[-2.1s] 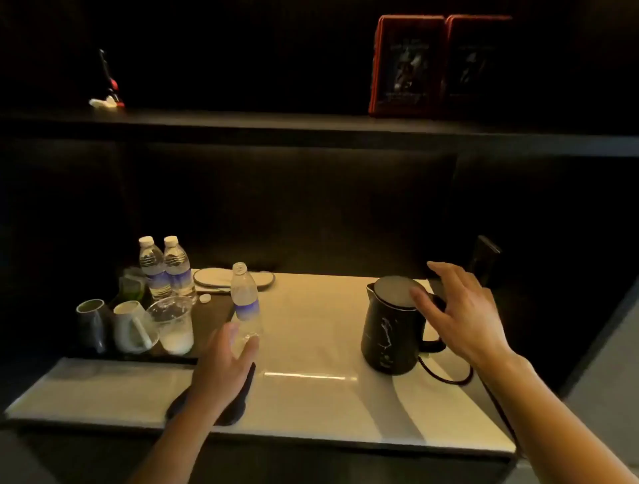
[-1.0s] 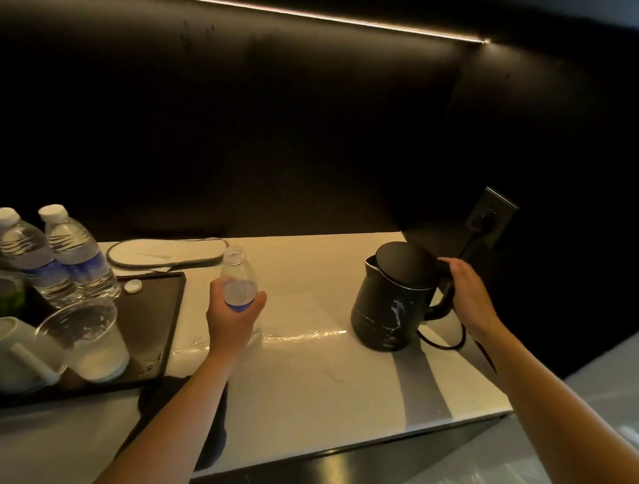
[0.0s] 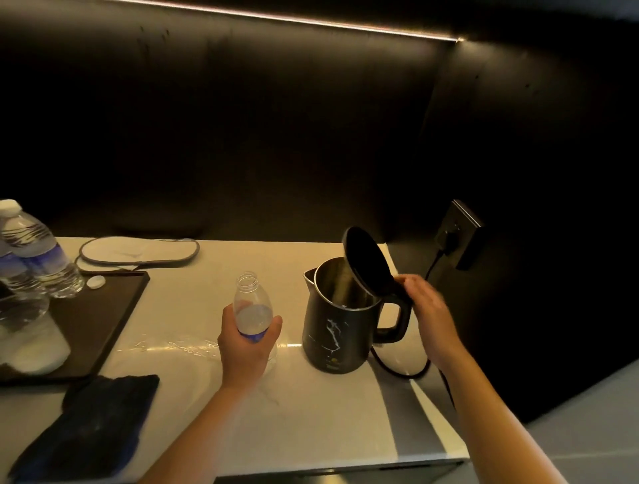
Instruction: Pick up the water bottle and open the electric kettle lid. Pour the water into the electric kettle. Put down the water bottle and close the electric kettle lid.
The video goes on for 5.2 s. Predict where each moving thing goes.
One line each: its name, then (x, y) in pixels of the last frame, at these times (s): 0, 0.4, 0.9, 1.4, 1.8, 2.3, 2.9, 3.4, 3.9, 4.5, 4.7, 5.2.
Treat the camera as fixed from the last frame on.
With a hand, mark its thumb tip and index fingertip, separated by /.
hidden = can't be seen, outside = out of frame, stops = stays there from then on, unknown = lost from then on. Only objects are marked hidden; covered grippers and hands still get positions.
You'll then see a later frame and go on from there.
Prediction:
uncapped clear water bottle with blue label: (254, 321) (257, 303) (268, 285) (251, 277) (262, 260) (272, 250) (275, 245) (268, 274) (234, 289) (228, 298) stops
left hand: (280, 319)/(248, 302) (284, 303)/(252, 279) (298, 301)/(292, 260) (274, 306)/(283, 267) (275, 293)/(284, 249) (275, 285)/(289, 244) (277, 278)/(291, 242) (285, 302)/(289, 261) (259, 293)/(236, 264) (259, 311)/(210, 274) (254, 330)/(204, 289) (284, 304)/(272, 285)
right hand: (403, 281)/(386, 283) (367, 285)/(382, 252) (399, 278)/(391, 259) (397, 276)/(390, 258) (398, 276)/(386, 262) (397, 276)/(390, 256) (398, 277)/(392, 255) (397, 277)/(390, 257) (396, 279)/(394, 257) (395, 278)/(391, 255) (393, 280)/(392, 257) (402, 256)/(393, 232)

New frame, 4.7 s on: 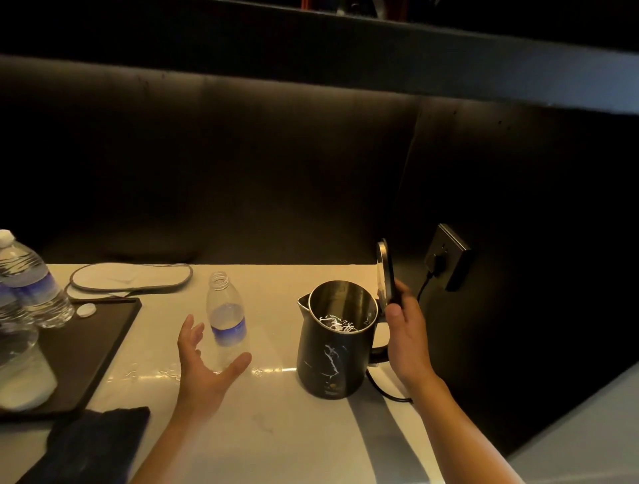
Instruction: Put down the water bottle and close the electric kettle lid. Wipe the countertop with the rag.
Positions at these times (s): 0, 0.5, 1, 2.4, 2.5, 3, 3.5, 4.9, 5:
dark cloth rag: (88, 446) (88, 446) (88, 446) (248, 405) (270, 373) (286, 337) (273, 342) (289, 345) (290, 346)
left hand: (249, 356)/(198, 315) (279, 330)/(267, 310) (310, 319)/(319, 310) (256, 380)/(253, 352) (296, 344)/(287, 317) (295, 331)/(305, 321) (298, 335)/(296, 314) (296, 336)/(312, 331) (297, 343)/(307, 330)
right hand: (385, 303)/(384, 281) (393, 281)/(383, 256) (328, 315)/(337, 272) (330, 309)/(350, 274) (339, 302)/(351, 274) (344, 300)/(343, 276) (351, 293)/(344, 277) (360, 287)/(355, 274) (360, 289)/(358, 274)

